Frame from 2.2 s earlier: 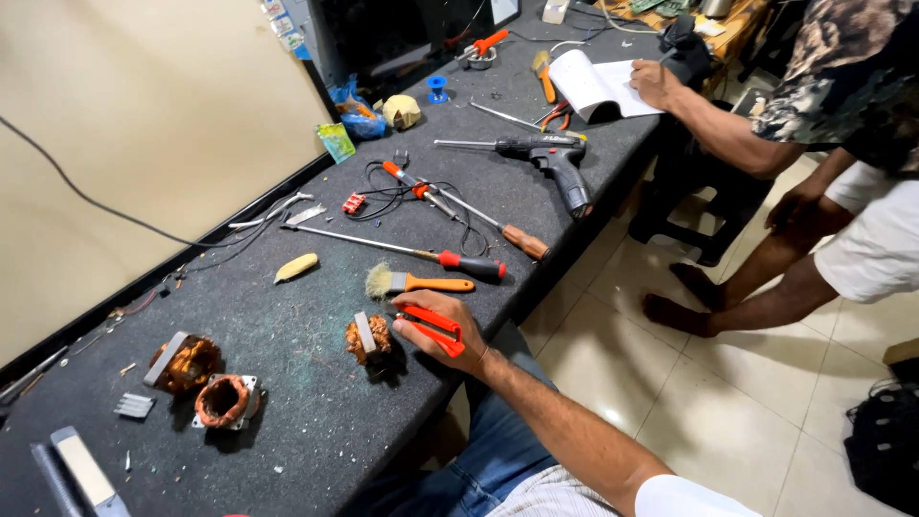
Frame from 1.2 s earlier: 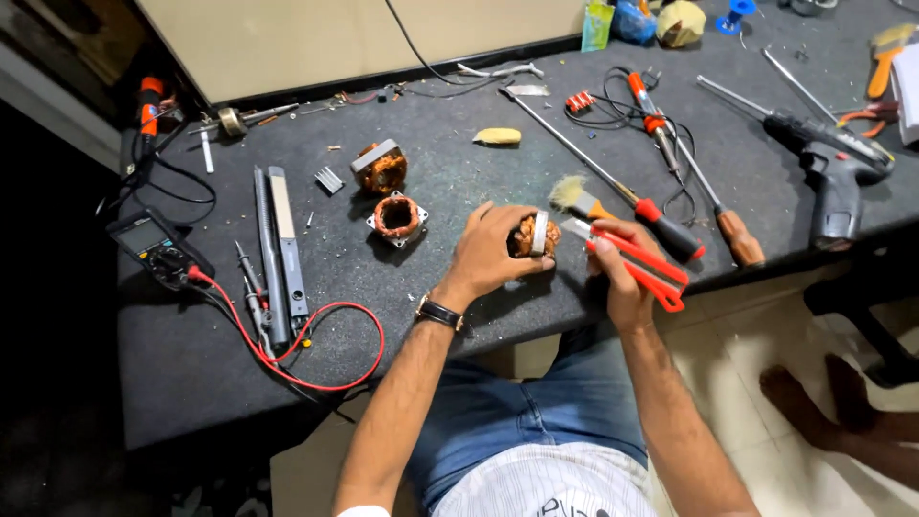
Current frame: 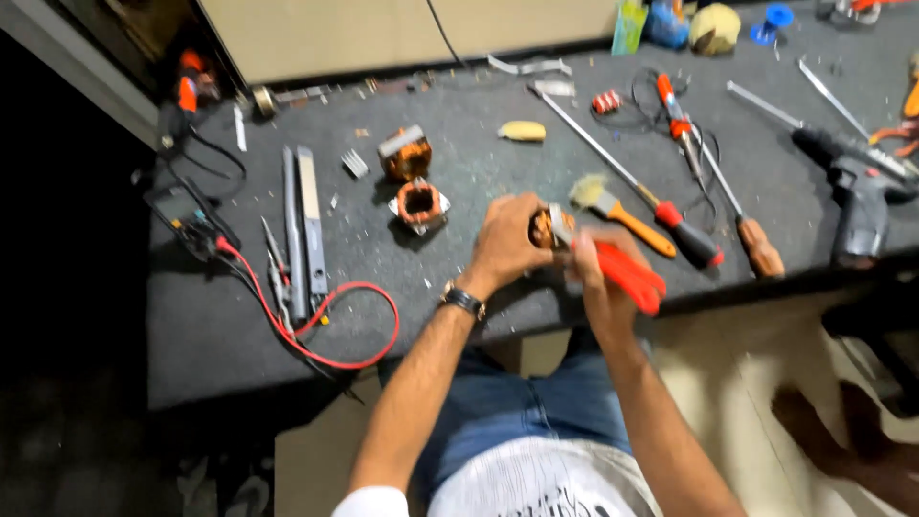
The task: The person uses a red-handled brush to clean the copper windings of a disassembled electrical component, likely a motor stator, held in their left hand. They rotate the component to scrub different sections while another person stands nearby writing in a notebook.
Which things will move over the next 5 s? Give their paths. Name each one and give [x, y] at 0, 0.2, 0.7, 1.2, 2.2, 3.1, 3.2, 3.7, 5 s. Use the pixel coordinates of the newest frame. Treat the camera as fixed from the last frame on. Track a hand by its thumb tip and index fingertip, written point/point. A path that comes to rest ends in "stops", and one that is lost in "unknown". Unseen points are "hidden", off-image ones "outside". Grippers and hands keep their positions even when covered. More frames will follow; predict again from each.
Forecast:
red utility knife: [617, 270] [618, 248] [621, 262] [617, 271] [611, 255] [609, 257] [609, 268] [605, 260] [611, 278]
right hand: [579, 235]/[578, 238] [580, 234]/[578, 240] [581, 224]/[582, 225] [577, 229]/[582, 227] [584, 227]/[586, 221] [578, 230]/[583, 222] stops

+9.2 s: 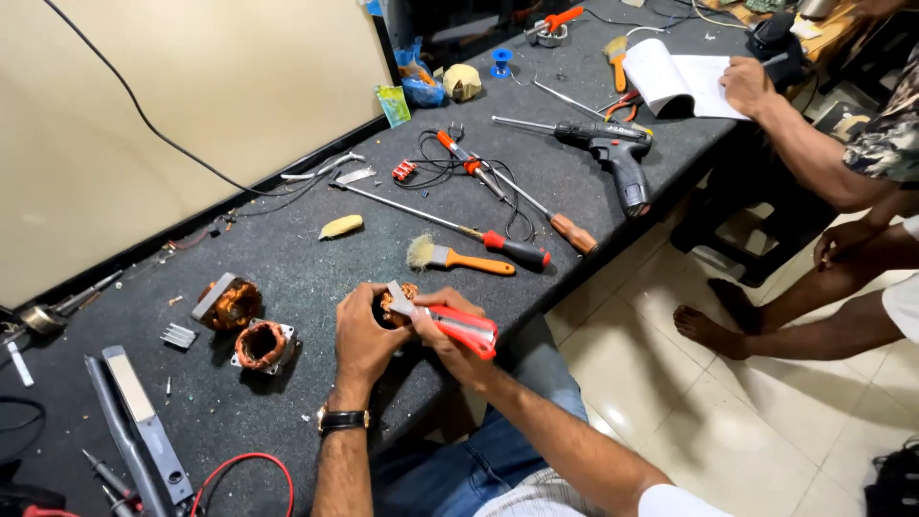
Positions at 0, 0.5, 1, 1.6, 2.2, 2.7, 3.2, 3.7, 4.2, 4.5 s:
red utility knife: [458, 326] [458, 330] [457, 329] [457, 331] [456, 333] [457, 305] [487, 299] [480, 305] [480, 310] [477, 312]
copper-wound motor stator: [396, 303] [396, 302] [398, 305] [398, 301] [397, 303] [396, 304] [392, 300] [388, 294] [386, 292] [377, 290]
left hand: [419, 323]/[388, 292] [418, 325]/[387, 293] [418, 324]/[388, 293] [421, 322]/[387, 292] [422, 323]/[388, 294] [423, 326]/[389, 292] [425, 320]/[387, 284] [417, 306]/[376, 272] [408, 304]/[379, 268] [400, 299]/[373, 273]
right hand: [414, 309]/[415, 295] [414, 309]/[414, 297] [410, 316]/[411, 300] [409, 313]/[411, 297] [414, 315]/[415, 303] [419, 296]/[419, 285] [455, 288]/[468, 272] [449, 294]/[463, 271] [447, 297]/[463, 273] [446, 301]/[464, 275]

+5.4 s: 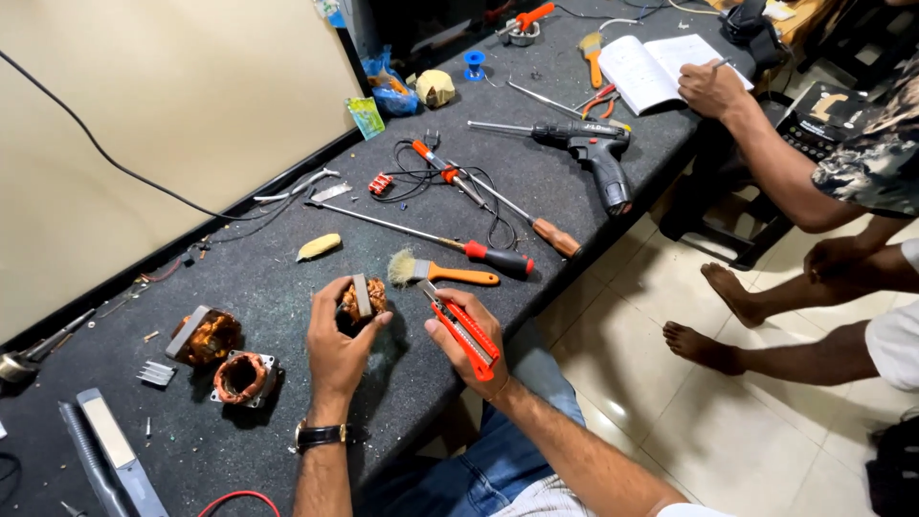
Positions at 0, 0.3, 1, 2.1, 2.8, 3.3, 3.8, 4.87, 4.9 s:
red utility knife: [464, 332] [464, 329] [442, 275] [439, 261] [441, 258] [432, 262] [424, 273] [431, 276] [432, 275]
copper-wound motor stator: [362, 300] [367, 299] [355, 275] [364, 270] [367, 280] [359, 280] [353, 272] [343, 274] [342, 275]
left hand: [390, 315]/[349, 279] [402, 318]/[353, 279] [383, 288]/[346, 250] [377, 295]/[357, 249] [367, 299]/[365, 256] [376, 295]/[350, 258] [379, 280]/[340, 247] [373, 279]/[328, 246] [372, 279]/[328, 246]
right hand: [426, 322]/[437, 292] [427, 320]/[438, 290] [407, 262]/[415, 240] [405, 261]/[416, 231] [416, 268]/[432, 221] [402, 281]/[420, 227] [394, 273]/[399, 242] [396, 276]/[401, 247] [396, 277]/[400, 250]

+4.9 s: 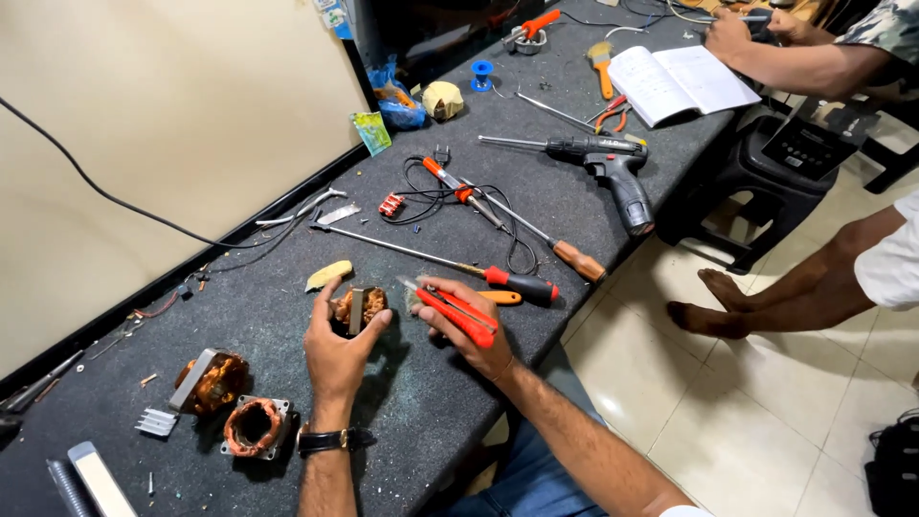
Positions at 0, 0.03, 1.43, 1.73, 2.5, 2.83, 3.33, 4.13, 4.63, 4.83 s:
red utility knife: [455, 312] [456, 310] [433, 342] [438, 333] [430, 333] [432, 338] [435, 322] [430, 347] stops
copper-wound motor stator: [359, 310] [358, 311] [373, 300] stops
left hand: [392, 315]/[341, 279] [391, 315]/[341, 279] [404, 317]/[355, 273] stops
right hand: [418, 313]/[422, 280] [418, 314]/[421, 283] [393, 333]/[393, 309] stops

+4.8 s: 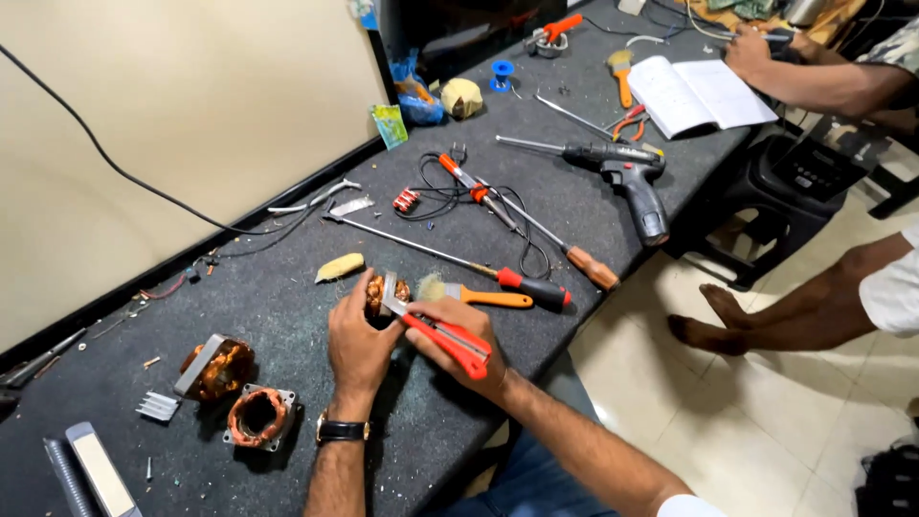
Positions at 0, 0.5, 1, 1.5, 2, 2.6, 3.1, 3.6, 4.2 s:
red utility knife: [447, 340] [450, 331] [441, 318] [442, 326] [443, 339] [447, 333] [437, 330] [442, 343] [443, 330]
right hand: [411, 325]/[409, 300] [408, 329]/[409, 306] [404, 327]/[403, 306] [403, 329]/[403, 305] [402, 329]/[404, 306] [404, 336]/[404, 317] [401, 339]/[400, 318] [402, 336]/[401, 314] [400, 328]/[402, 308]

